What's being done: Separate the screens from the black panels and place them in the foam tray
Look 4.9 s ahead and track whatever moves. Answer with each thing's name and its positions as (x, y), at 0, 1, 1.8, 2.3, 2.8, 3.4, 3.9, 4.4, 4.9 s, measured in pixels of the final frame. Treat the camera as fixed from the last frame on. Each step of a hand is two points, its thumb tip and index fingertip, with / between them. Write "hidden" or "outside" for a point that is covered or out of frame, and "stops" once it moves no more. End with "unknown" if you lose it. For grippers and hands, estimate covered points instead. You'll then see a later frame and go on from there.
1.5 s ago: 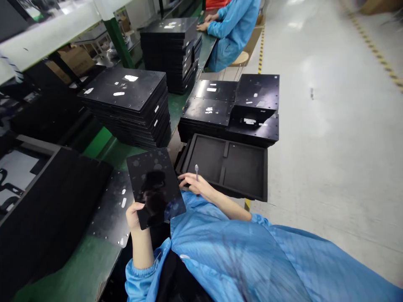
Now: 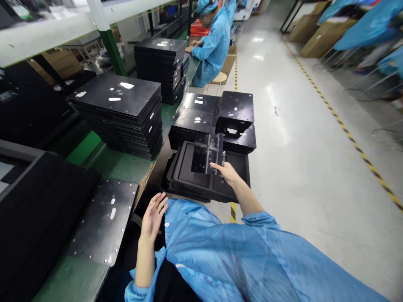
glossy screen with ribbon cable: (208, 154) (106, 162) (134, 229) (133, 224) (137, 227) (119, 262) (122, 250) (139, 212) (116, 217)
small metal pry tool: (223, 159) (114, 149) hidden hidden (154, 254) outside (103, 217) (139, 168) (96, 210)
two-compartment black foam tray: (211, 172) (211, 172) (215, 176) (197, 170) (82, 137) outside outside stops
left hand: (155, 201)/(160, 194) (138, 239)/(140, 228) (117, 246)/(125, 229) (120, 242)/(130, 230) (129, 258)/(132, 251) outside/(109, 295) outside/(105, 289) (97, 263)/(105, 237) outside
right hand: (210, 164)/(212, 167) (102, 190)/(117, 176) (199, 195)/(197, 184) unknown

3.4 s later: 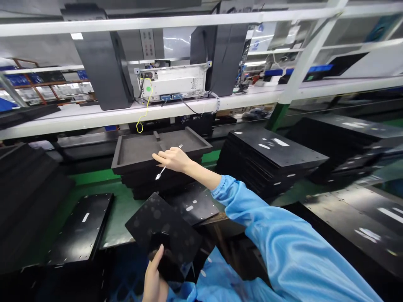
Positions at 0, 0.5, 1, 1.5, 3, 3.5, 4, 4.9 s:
glossy screen with ribbon cable: (164, 235) (176, 231) (210, 225) (203, 206) (152, 128) (146, 142) (139, 155) (139, 155)
small metal pry tool: (164, 169) (217, 197) (254, 196) (237, 188) (146, 140) (139, 142) (128, 146) (230, 190)
left hand: (162, 247)/(162, 240) (171, 238)/(172, 232) (193, 213)/(211, 207) (170, 188)/(192, 179) (159, 252)/(163, 239) (152, 267)/(154, 252) (154, 261)/(157, 247) (175, 226)/(162, 212)
right hand: (157, 164)/(153, 156) (209, 205)/(198, 199) (244, 194)/(228, 193) (212, 200)/(204, 186) (139, 117)/(144, 123) unknown

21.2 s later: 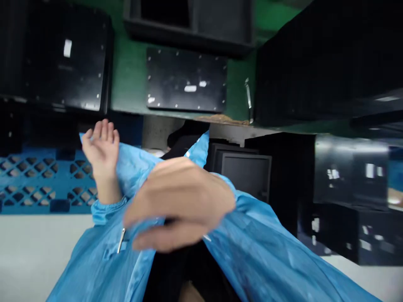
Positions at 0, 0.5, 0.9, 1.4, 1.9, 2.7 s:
small metal pry tool: (249, 99) (249, 99) (249, 99) (249, 99) (251, 80) (255, 86)
black panel with one white sticker: (66, 57) (66, 57) (66, 57) (66, 57) (77, 68) (50, 49)
left hand: (95, 129)/(104, 121) (123, 160)/(132, 155) (101, 150)/(104, 144) (109, 112)/(74, 69) (99, 125)/(97, 104) (43, 85)/(12, 72)

